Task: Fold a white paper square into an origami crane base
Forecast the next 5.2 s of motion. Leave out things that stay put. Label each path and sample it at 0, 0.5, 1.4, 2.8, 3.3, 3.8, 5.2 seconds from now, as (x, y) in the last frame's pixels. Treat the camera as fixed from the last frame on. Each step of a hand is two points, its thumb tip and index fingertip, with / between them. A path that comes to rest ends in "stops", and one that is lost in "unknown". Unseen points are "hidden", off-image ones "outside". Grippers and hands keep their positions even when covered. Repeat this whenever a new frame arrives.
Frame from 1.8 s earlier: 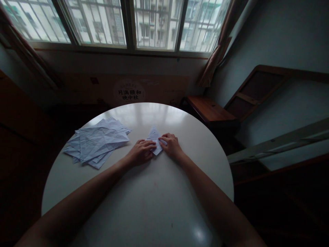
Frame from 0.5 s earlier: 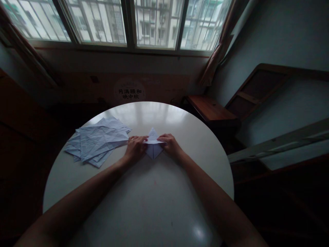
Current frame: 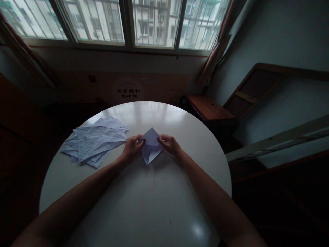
folded white origami paper: (151, 145) (156, 141) (155, 136) (153, 136) (154, 136) (154, 135) (152, 136)
left hand: (145, 140)/(146, 140) (151, 152)/(154, 143) (146, 145)/(150, 148) (147, 143)/(149, 138) (151, 148)/(154, 146) (149, 145)/(149, 138) (151, 148)/(154, 143)
right hand: (157, 139)/(155, 140) (162, 137)/(162, 142) (167, 133)/(166, 124) (154, 144)/(157, 145) (157, 141)/(160, 140) (159, 140)/(161, 139) (159, 138)/(159, 139)

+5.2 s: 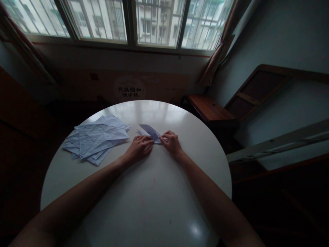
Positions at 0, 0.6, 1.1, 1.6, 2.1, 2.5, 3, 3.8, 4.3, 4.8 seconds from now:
folded white origami paper: (153, 135) (154, 137) (152, 139) (155, 142) (152, 143) (152, 143) (153, 144) (155, 147) (154, 145) (153, 145)
left hand: (151, 147)/(155, 143) (154, 149)/(155, 144) (154, 147)/(151, 138) (154, 147)/(153, 140) (150, 143)/(151, 134) (154, 149)/(153, 138) (155, 155)/(155, 138) (155, 156)/(158, 145) (154, 150)/(155, 140) (153, 149)/(154, 139)
right hand: (160, 137)/(160, 139) (160, 136)/(158, 133) (159, 141)/(156, 138) (158, 137)/(155, 139) (156, 145)/(153, 142) (156, 145)/(153, 141) (156, 144)/(154, 139) (157, 139)/(155, 136) (157, 142)/(157, 142) (157, 140)/(157, 143)

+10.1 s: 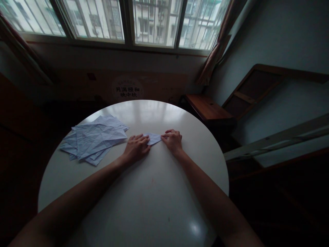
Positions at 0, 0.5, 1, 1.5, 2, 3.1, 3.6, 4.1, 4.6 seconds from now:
right hand: (162, 137)/(161, 137) (165, 136)/(165, 136) (167, 133)/(163, 129) (156, 140)/(155, 137) (161, 137)/(161, 134) (153, 145)/(152, 143) (153, 144)/(153, 144) (155, 142)/(155, 142) (154, 144)/(153, 144)

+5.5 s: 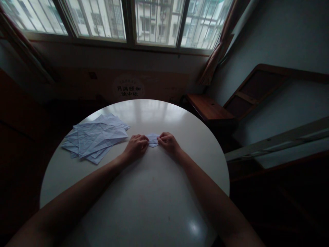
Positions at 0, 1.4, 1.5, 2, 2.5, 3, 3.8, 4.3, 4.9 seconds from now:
left hand: (148, 144)/(149, 146) (148, 145)/(154, 143) (148, 146)/(153, 144) (147, 144)/(148, 146) (148, 146)/(154, 144) stops
right hand: (157, 139)/(159, 146) (154, 142)/(154, 145) (154, 142)/(155, 145) (155, 140)/(155, 144) (154, 140)/(156, 144) (154, 140)/(156, 144) (155, 140)/(156, 144) (155, 139)/(154, 139) (153, 141)/(154, 138)

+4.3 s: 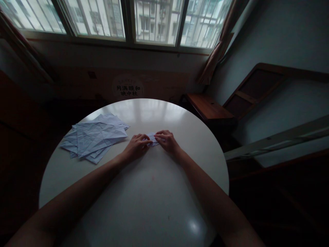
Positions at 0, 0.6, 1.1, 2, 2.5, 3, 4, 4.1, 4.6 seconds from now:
right hand: (155, 139)/(153, 139) (153, 140)/(153, 138) (153, 140)/(151, 139) (155, 138)/(154, 140) (154, 144)/(149, 140) (154, 144)/(149, 137) (152, 147)/(150, 142) (152, 147)/(150, 142) (153, 143)/(151, 143)

